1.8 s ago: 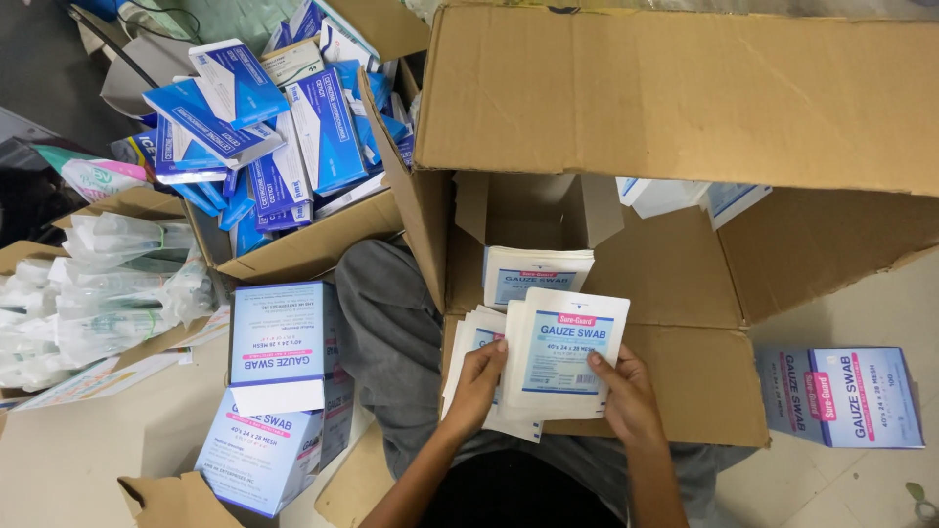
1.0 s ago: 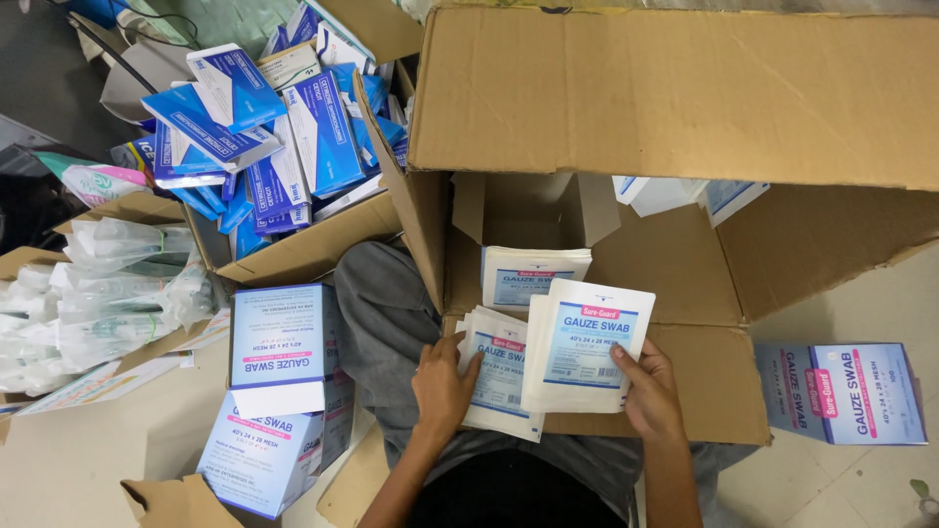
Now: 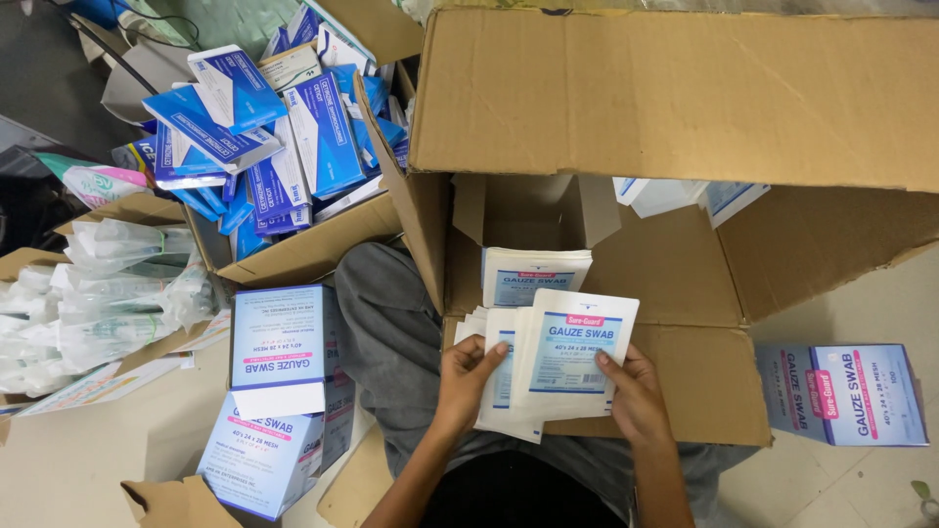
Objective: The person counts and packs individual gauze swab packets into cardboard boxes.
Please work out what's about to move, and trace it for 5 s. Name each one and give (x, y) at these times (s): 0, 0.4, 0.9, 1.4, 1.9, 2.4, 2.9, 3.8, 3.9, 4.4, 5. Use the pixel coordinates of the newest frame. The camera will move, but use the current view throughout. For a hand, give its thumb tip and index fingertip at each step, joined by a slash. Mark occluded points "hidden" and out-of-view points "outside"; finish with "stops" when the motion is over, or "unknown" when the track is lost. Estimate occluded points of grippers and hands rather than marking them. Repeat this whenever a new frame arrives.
stack of white gauze swab packets: (575, 353) (588, 349) (565, 355) (568, 355) (585, 347) (566, 352) (570, 350) (575, 348) (566, 351) (541, 361) (511, 372)
left hand: (506, 347)/(509, 353) (483, 352)/(466, 338) (497, 345)/(519, 338) (505, 352)/(509, 358) (481, 352)/(468, 336) (498, 342)/(516, 334) (507, 349)/(508, 355) (496, 343)/(491, 333) (506, 345)/(520, 342) (507, 351)/(503, 337) (485, 359)/(456, 322)
right hand: (601, 356)/(594, 345) (618, 351)/(610, 338) (593, 358)/(585, 346) (594, 359)/(588, 347) (613, 350)/(606, 335) (592, 355)/(584, 344) (596, 356)/(589, 344) (599, 354)/(593, 342) (589, 358)/(584, 346) (571, 364)/(564, 358) (548, 376)/(575, 337)

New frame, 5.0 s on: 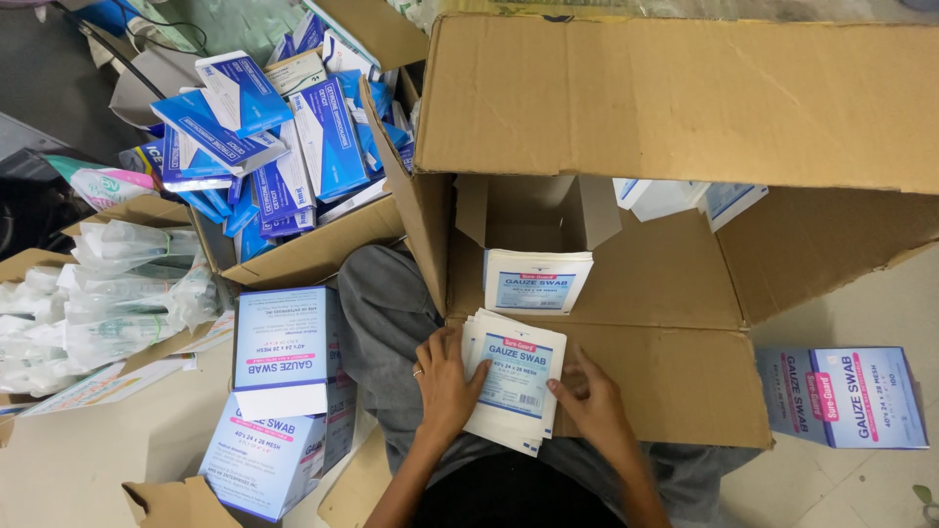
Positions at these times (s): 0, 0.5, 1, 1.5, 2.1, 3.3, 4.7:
stack of white gauze swab packets: (514, 377) (490, 374) (489, 379) (526, 363) (470, 398) (529, 353) (535, 312)
loose pile of gauze swab packets: (506, 387) (493, 384) (493, 378) (542, 338) (479, 372) (541, 308) hidden
left hand: (488, 363)/(459, 327) (470, 361)/(441, 336) (458, 382)/(445, 348) (505, 366)/(480, 331) (455, 385)/(425, 359) (507, 366)/(486, 325) (507, 325)/(479, 287)
right hand: (551, 381)/(577, 342) (532, 376)/(550, 338) (513, 390)/(551, 341) (546, 380)/(563, 354) (492, 407)/(509, 367) (571, 370)/(559, 343) (560, 323)/(585, 296)

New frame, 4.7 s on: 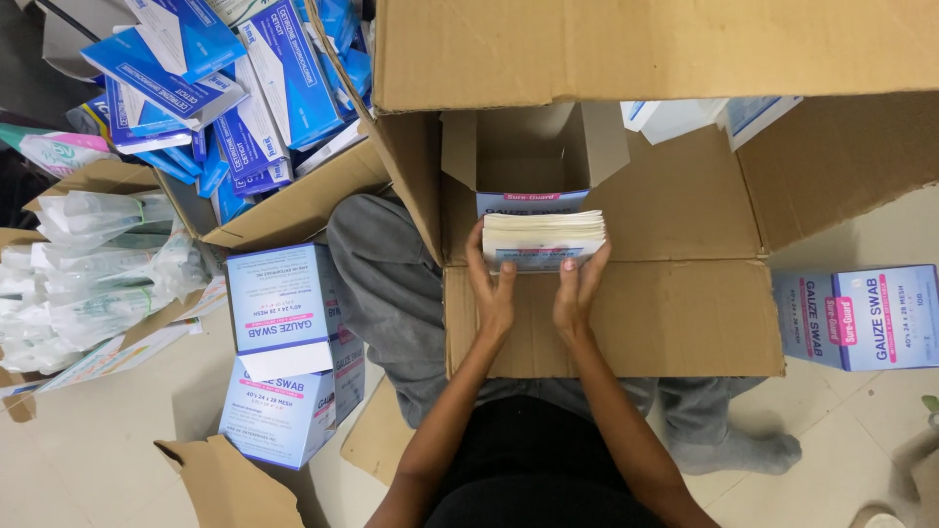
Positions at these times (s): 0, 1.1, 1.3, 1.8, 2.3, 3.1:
stack of white gauze swab packets: (541, 245) (542, 246) (543, 246) (554, 242) (580, 98) (566, 88)
left hand: (511, 263)/(478, 221) (518, 268)/(479, 231) (520, 265)/(487, 233) (519, 263)/(493, 237) (534, 115)/(503, 84) (540, 89)/(519, 40)
right hand: (570, 255)/(597, 223) (555, 258)/(594, 231) (556, 260)/(589, 232) (566, 261)/(593, 229) (603, 106)/(625, 68) (615, 63)/(620, 39)

